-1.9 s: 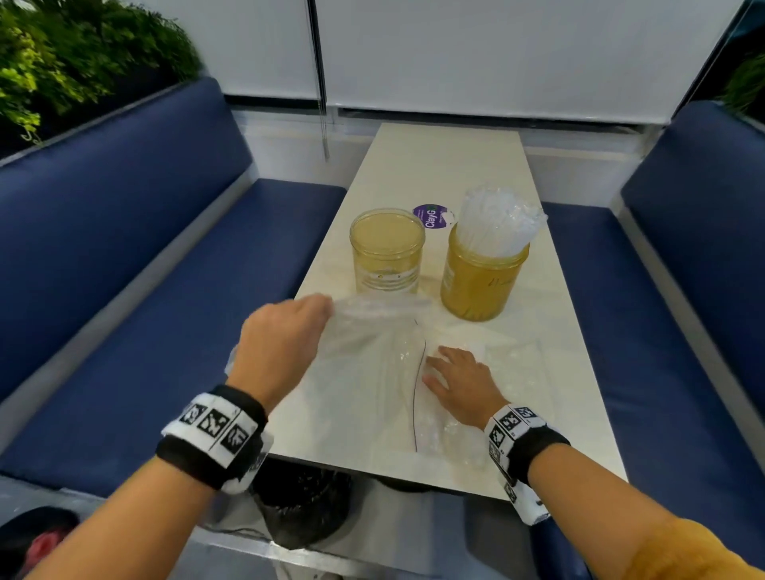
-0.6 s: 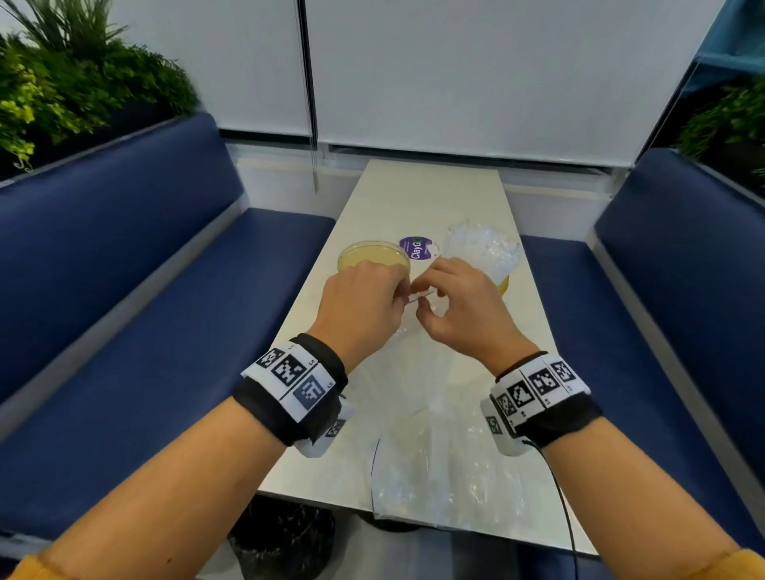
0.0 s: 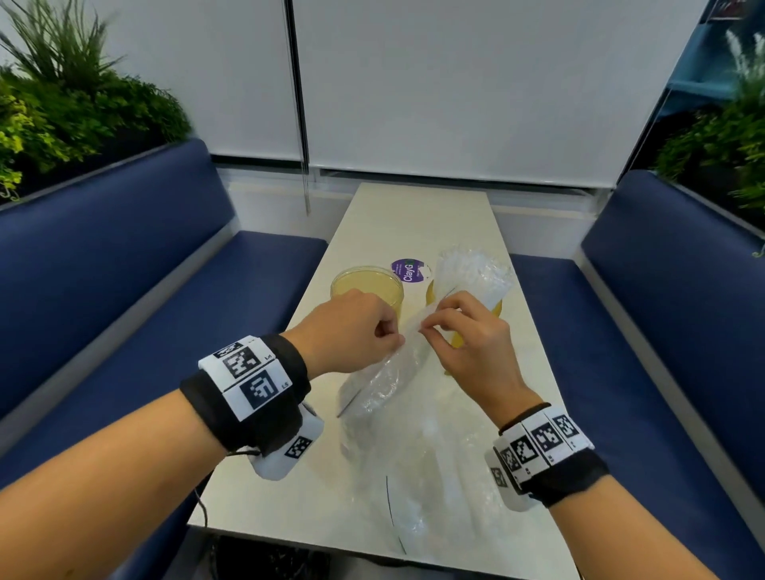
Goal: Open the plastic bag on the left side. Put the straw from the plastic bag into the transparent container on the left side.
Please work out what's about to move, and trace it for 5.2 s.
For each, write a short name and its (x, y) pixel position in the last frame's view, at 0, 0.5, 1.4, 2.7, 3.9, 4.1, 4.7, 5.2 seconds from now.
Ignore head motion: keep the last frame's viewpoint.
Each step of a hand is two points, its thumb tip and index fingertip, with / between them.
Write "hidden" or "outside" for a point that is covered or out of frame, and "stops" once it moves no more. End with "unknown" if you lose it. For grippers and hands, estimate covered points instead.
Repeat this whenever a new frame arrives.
clear zip plastic bag: (392, 401) (390, 399) (406, 401) (397, 389) (380, 410) (377, 412) (376, 414) (364, 405)
thin bunch of wrapped straws: hidden hidden hidden hidden (341, 318) (327, 299) (327, 303) (323, 267)
left hand: (403, 334)/(389, 345) (403, 331)/(393, 347) (411, 326)/(402, 350) (338, 344)/(356, 315) (394, 340)/(339, 334) (386, 317)/(352, 327) (352, 318)/(353, 330) (359, 323)/(333, 332)
right hand: (425, 324)/(429, 324) (415, 323)/(411, 351) (410, 314)/(411, 350) (449, 308)/(458, 308) (331, 285)/(340, 289) (306, 254)/(314, 260) (289, 280)/(284, 237) (302, 234)/(335, 258)

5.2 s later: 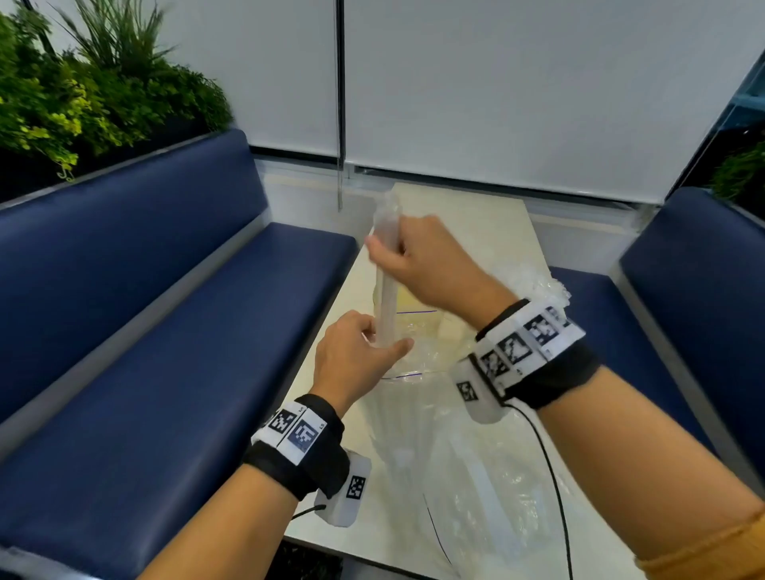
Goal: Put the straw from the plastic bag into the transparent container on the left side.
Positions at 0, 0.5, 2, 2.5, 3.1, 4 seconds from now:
clear zip plastic bag: (412, 419) (401, 390) (393, 418) (406, 430) (411, 419) (405, 435)
thin bunch of wrapped straws: (386, 275) (420, 240) (406, 294) hidden hidden hidden
bunch of wrapped clear straws: hidden hidden hidden (362, 324) (351, 316) (369, 264)
left hand: (411, 334)/(383, 340) (361, 350)/(348, 339) (359, 324)/(356, 319) (419, 341)/(386, 318) (385, 326)/(380, 310) (410, 345)/(375, 334)
right hand: (368, 240)/(399, 267) (407, 204)/(430, 229) (363, 369)/(356, 348) (339, 313)/(346, 297) (350, 298)/(358, 251) (344, 203)/(353, 209)

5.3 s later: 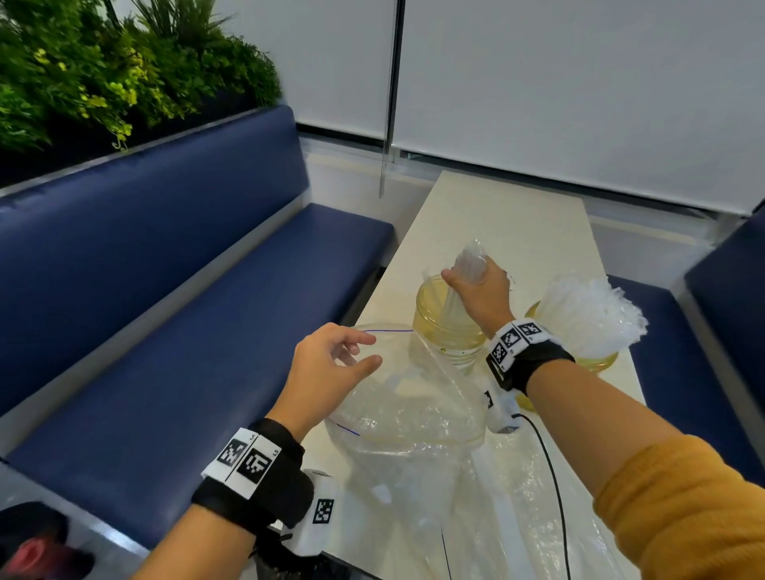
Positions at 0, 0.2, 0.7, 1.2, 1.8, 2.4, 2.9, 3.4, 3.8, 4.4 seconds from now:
clear zip plastic bag: (409, 425) (417, 427) (428, 424) (438, 447) (436, 458) (447, 465) (440, 477) (441, 446) (432, 433) (427, 427)
bunch of wrapped clear straws: (461, 287) (459, 304) (459, 304) (459, 304) (459, 304) hidden hidden hidden hidden hidden
bunch of wrapped clear straws: hidden hidden hidden hidden hidden (415, 334) (415, 314) (516, 191) (479, 241) (473, 269)
left hand: (381, 356)/(376, 339) (389, 348)/(385, 334) (376, 339)/(395, 331) (379, 338)/(411, 317) (417, 319)/(420, 320) (454, 357)/(433, 337) (438, 353)/(431, 342) (437, 395)/(411, 350) (417, 367)/(397, 342) (412, 362)/(399, 341)
right hand: (444, 270)/(465, 259) (451, 270)/(488, 223) (454, 279)/(462, 249) (406, 417)/(391, 356) (392, 362)/(390, 359) (387, 292)/(394, 283) (387, 320)/(402, 321) (512, 124)/(520, 120) (464, 200)/(479, 180) (444, 263)/(494, 218)

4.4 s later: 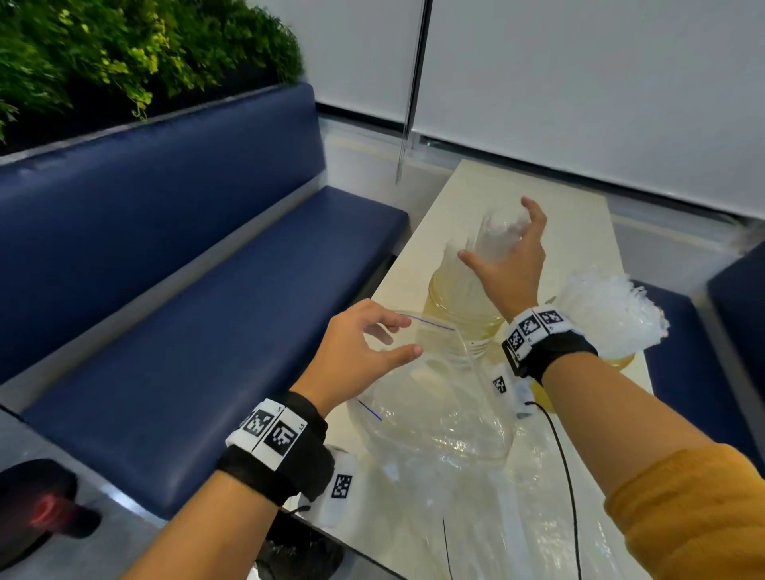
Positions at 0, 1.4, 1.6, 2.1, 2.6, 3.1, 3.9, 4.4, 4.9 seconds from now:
clear zip plastic bag: (433, 413) (424, 440) (420, 443) (430, 439) (437, 449) (434, 447) (421, 439) (430, 427) (427, 425)
bunch of wrapped clear straws: hidden hidden hidden (407, 389) (415, 332) (398, 298) (502, 221) (474, 263) hidden
left hand: (421, 346)/(410, 324) (384, 322)/(421, 314) (385, 325)/(422, 316) (385, 305)/(413, 312) (462, 377)/(435, 319) (419, 337)/(417, 343) (411, 347)/(402, 342) (417, 334)/(416, 333) (415, 332)/(414, 335)
right hand: (461, 249)/(517, 205) (422, 421)/(388, 358) (404, 438)/(376, 376) (389, 396)/(388, 382) (402, 292)/(401, 289) (357, 335)/(393, 304) (485, 203)/(500, 204) (452, 275)/(492, 244) (464, 263)/(467, 242)

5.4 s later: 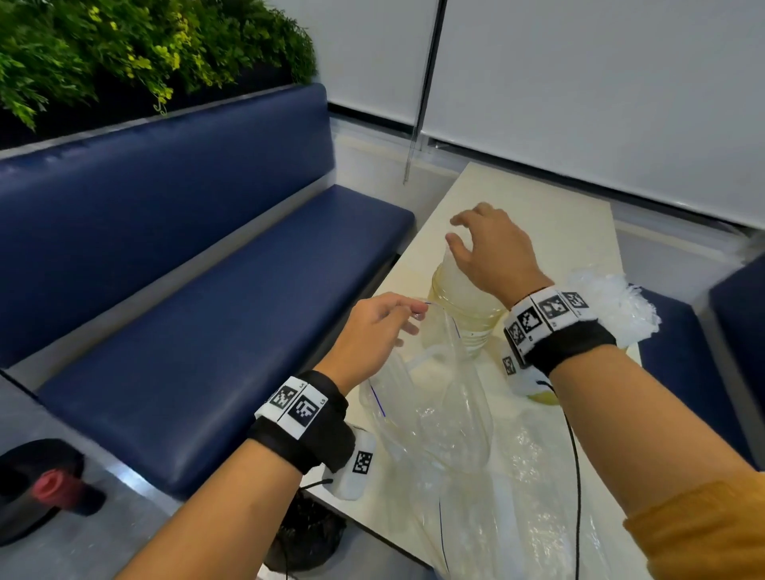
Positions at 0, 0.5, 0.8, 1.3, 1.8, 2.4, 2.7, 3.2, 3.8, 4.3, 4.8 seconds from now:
clear zip plastic bag: (428, 401) (424, 422) (424, 431) (425, 422) (424, 427) (412, 414) (414, 414) (416, 412) (422, 412) (421, 435) (424, 438)
bunch of wrapped clear straws: hidden hidden (406, 385) (421, 328) (413, 282) (510, 208) (488, 252) (490, 257) hidden hidden hidden
left hand: (402, 304)/(426, 309) (400, 298)/(431, 305) (401, 301)/(428, 309) (441, 372)/(427, 326) (430, 336)/(419, 339) (417, 336)/(405, 329) (422, 333)/(410, 327) (426, 332)/(417, 327) (404, 334)/(422, 324) (391, 319)/(426, 313) (404, 314)/(429, 315)
right hand: (451, 232)/(455, 229) (392, 419)/(393, 359) (382, 405)/(394, 379) (400, 313)/(407, 307) (388, 280)/(401, 293) (495, 181)/(510, 197) (467, 245)/(480, 252) (481, 246)/(492, 226) (463, 262)/(465, 242) (398, 433)/(393, 375) (375, 398)/(383, 379)

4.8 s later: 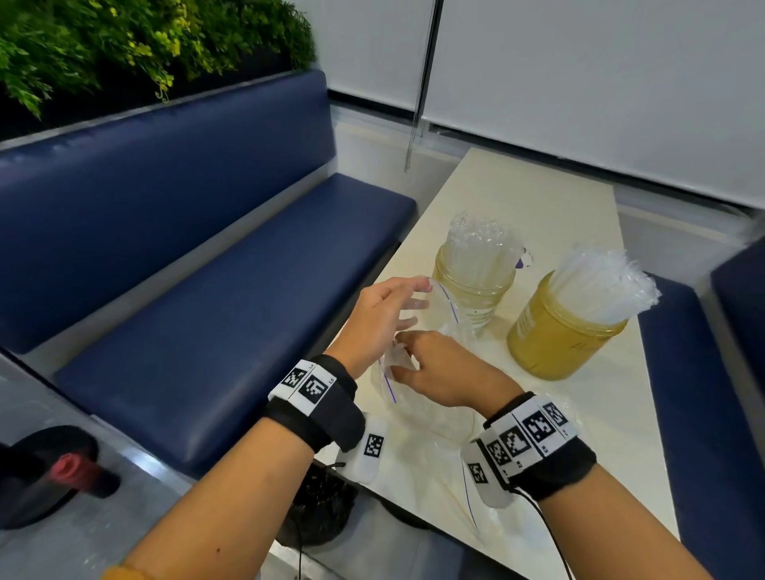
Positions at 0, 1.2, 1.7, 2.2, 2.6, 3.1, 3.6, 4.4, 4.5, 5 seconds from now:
clear zip plastic bag: (430, 404) (428, 404) (418, 390) (421, 385) (420, 386) (424, 385) (433, 378) (417, 393) (418, 396) (429, 395)
bunch of wrapped clear straws: (404, 365) (434, 248) (535, 152) (499, 212) (489, 234) hidden hidden hidden hidden hidden
bunch of wrapped clear straws: hidden hidden hidden hidden hidden hidden hidden (426, 397) (424, 387) (447, 317)
left hand: (410, 287)/(434, 289) (443, 313)/(428, 321) (425, 309)/(418, 306) (425, 306)/(421, 304) (427, 305)/(423, 304) (423, 293)/(427, 302) (412, 302)/(440, 295) (396, 317)/(432, 314) (405, 310)/(430, 311) (459, 356)/(446, 305)
right hand: (383, 368)/(389, 352) (407, 228)/(420, 261) (531, 114)/(523, 140) (484, 202)/(482, 219) (479, 215)/(523, 164) (477, 212)/(483, 176) (446, 237)/(453, 257) (429, 398)/(414, 386) (423, 387)/(413, 374) (430, 273)/(423, 271)

